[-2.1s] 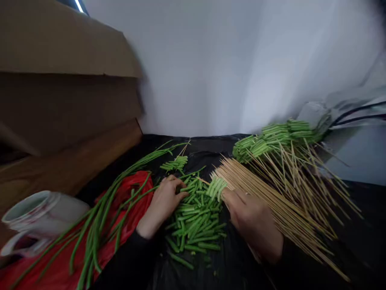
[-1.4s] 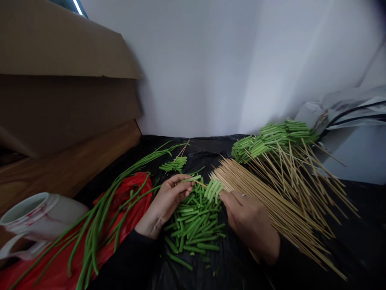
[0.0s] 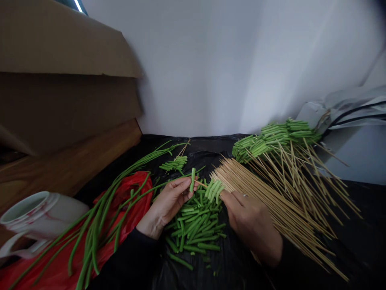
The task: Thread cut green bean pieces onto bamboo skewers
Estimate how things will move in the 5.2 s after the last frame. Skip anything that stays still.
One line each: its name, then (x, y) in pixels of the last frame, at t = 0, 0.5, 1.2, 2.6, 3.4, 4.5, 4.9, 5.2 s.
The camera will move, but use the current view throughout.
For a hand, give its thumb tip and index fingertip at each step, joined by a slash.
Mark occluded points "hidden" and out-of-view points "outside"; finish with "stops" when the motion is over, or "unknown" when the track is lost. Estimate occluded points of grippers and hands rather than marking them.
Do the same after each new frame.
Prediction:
cut green bean piece: (192, 180) (192, 183) (200, 188) (207, 185) (204, 190) (203, 192) (204, 194) (208, 184)
cut green bean piece: hidden hidden hidden (188, 176) (191, 181) (195, 186) (200, 190) (205, 182)
left hand: (193, 181)/(197, 179) (194, 184)/(194, 184) (201, 191)/(201, 191) (187, 179)/(187, 178) (191, 184)/(190, 180) (197, 189)/(195, 185) (201, 193)/(198, 189) (195, 184)/(194, 180)

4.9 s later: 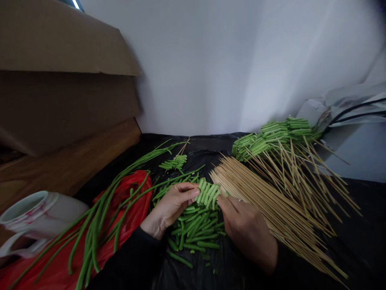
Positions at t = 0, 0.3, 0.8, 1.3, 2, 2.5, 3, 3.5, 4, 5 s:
bamboo skewer loaded with green beans: (210, 195) (215, 185) (216, 185) (216, 183) (214, 188) (213, 188) (213, 188) (212, 190) stops
cut green bean piece: (203, 193) (207, 182) (208, 182) (209, 181) (206, 185) (205, 185) (205, 186) (204, 187) stops
cut green bean piece: (200, 188) (204, 181) (205, 181) (206, 179) (203, 183) (202, 184) (202, 184) (201, 186) stops
cut green bean piece: hidden hidden hidden hidden (195, 175) (192, 177) (192, 177) (192, 179) (194, 181) (199, 186)
left hand: (201, 192)/(197, 188) (194, 183)/(194, 179) (191, 183)/(193, 179) (184, 177)/(190, 171) (196, 181)/(196, 178) (193, 180)/(193, 176) (193, 181)/(193, 177) (193, 181)/(194, 179) (195, 182)/(196, 183) (201, 186)/(201, 184)
right hand: (227, 207)/(217, 201) (231, 200)/(222, 194) (231, 197)/(224, 193) (232, 197)/(224, 193) (229, 200)/(220, 193) (230, 201)/(221, 193) (230, 200)/(221, 195) (229, 202)/(221, 199) stops

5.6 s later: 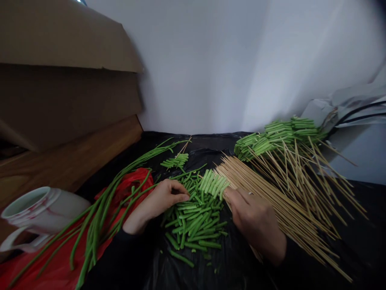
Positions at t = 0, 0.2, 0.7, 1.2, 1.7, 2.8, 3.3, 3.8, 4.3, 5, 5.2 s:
bamboo skewer loaded with green beans: (216, 184) (216, 185) (216, 184) (214, 184) (210, 186) (210, 189) (210, 192) (210, 192) (209, 190) (184, 161) (184, 161)
cut green bean piece: (209, 181) (208, 182) (208, 182) (205, 181) (202, 184) (201, 186) (202, 188) (202, 189) (202, 188) hidden hidden
cut green bean piece: (206, 180) (205, 181) (205, 181) (203, 180) (200, 183) (199, 185) (199, 187) (200, 187) (199, 187) hidden hidden
cut green bean piece: (203, 180) (203, 180) (203, 180) (201, 180) (197, 182) (197, 184) (197, 187) (198, 187) (197, 187) hidden hidden
cut green bean piece: hidden hidden hidden (193, 178) (192, 179) (192, 180) (194, 183) (196, 185) (195, 186) hidden hidden
left hand: (191, 198)/(191, 198) (191, 205)/(189, 204) (193, 200)/(193, 201) (193, 180)/(193, 175) (193, 181)/(191, 176) (193, 181)/(191, 178) (195, 184)/(194, 180) (197, 186)/(196, 182) (196, 185)/(194, 186) (171, 168)/(168, 167) (176, 169)/(172, 164)
right hand: (234, 198)/(224, 192) (232, 199)/(224, 193) (232, 199)/(224, 193) (232, 197)/(224, 193) (234, 201)/(222, 192) (231, 204)/(221, 193) (232, 207)/(221, 194) (231, 207)/(220, 195) (230, 202)/(222, 191) (247, 183)/(238, 175) (263, 173)/(257, 174)

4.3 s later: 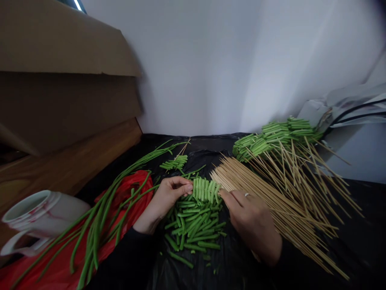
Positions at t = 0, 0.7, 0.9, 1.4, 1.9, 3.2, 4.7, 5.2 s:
bamboo skewer loaded with green beans: (207, 191) (183, 164) stops
bamboo skewer: hidden hidden hidden hidden (239, 213) (215, 180) (218, 193) (218, 193)
cut green bean piece: hidden hidden hidden hidden hidden (187, 175) (196, 182) (196, 184)
left hand: (195, 187)/(193, 187) (171, 170)/(167, 169) (175, 171)/(172, 166) (182, 175)/(182, 173) (183, 177)/(184, 174) (186, 177)/(188, 176) (196, 185)/(198, 184) (197, 186)/(198, 185)
right hand: (228, 203)/(220, 192) (244, 184)/(235, 176) (261, 174)/(255, 175) (245, 188)/(250, 194) (233, 202)/(239, 205) (217, 184)/(210, 186) (222, 198)/(214, 187) (221, 200)/(214, 187)

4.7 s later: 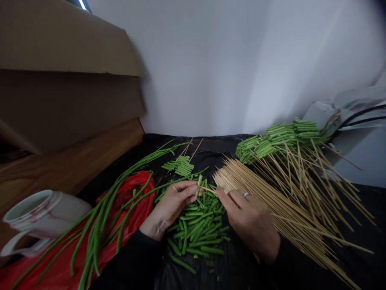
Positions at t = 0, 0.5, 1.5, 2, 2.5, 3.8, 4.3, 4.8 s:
bamboo skewer: (222, 196) (222, 196) (219, 200) (218, 201) (216, 201) (223, 191) (223, 190) (225, 188)
cut green bean piece: (199, 184) (199, 186) (203, 190) (204, 190) (207, 193) (220, 189) (221, 188) (222, 187)
left hand: (199, 187)/(201, 186) (200, 188)/(201, 188) (205, 195)/(204, 193) (205, 196)/(205, 194) (207, 199)/(207, 198) (198, 207)/(194, 207) (197, 208)/(195, 209) (191, 184)/(195, 173)
right hand: (226, 202)/(217, 189) (225, 204)/(217, 190) (225, 207)/(217, 197) (224, 208)/(219, 209) (220, 207)/(219, 215) (229, 198)/(225, 199) (232, 198)/(225, 196) (233, 195)/(228, 195)

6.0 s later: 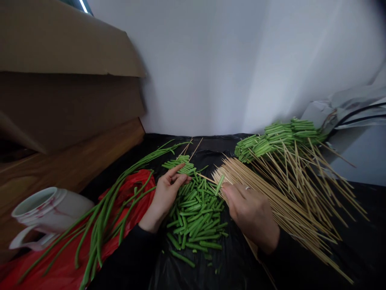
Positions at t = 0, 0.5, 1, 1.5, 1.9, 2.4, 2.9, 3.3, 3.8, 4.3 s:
bamboo skewer: (221, 187) (218, 192) (217, 193) (217, 194) (217, 194) (217, 195) (216, 196) (214, 195) (224, 185) (225, 185)
cut green bean piece: (220, 184) (215, 192) (214, 192) (214, 193) (213, 193) (214, 194) (213, 194) (212, 194) (222, 182) (222, 183)
cut green bean piece: (183, 172) (190, 178) (190, 178) (193, 178) (194, 178) (195, 179) (202, 185) (209, 190) (219, 181) (219, 182)
left hand: (189, 175)/(186, 168) (189, 178)/(191, 174) (191, 180)/(191, 177) (193, 184)/(192, 183) (194, 184)/(193, 181) (196, 185)/(194, 186) (203, 189)/(201, 189) (210, 196)/(207, 194) (204, 193)/(209, 188) (207, 192)/(207, 187)
right hand: (231, 194)/(223, 192) (224, 197)/(218, 194) (224, 198)/(218, 194) (224, 200)/(217, 193) (223, 201)/(217, 194) (224, 201)/(217, 194) (223, 204)/(216, 198) (220, 205)/(215, 200) (231, 193)/(225, 187) (232, 192)/(225, 189)

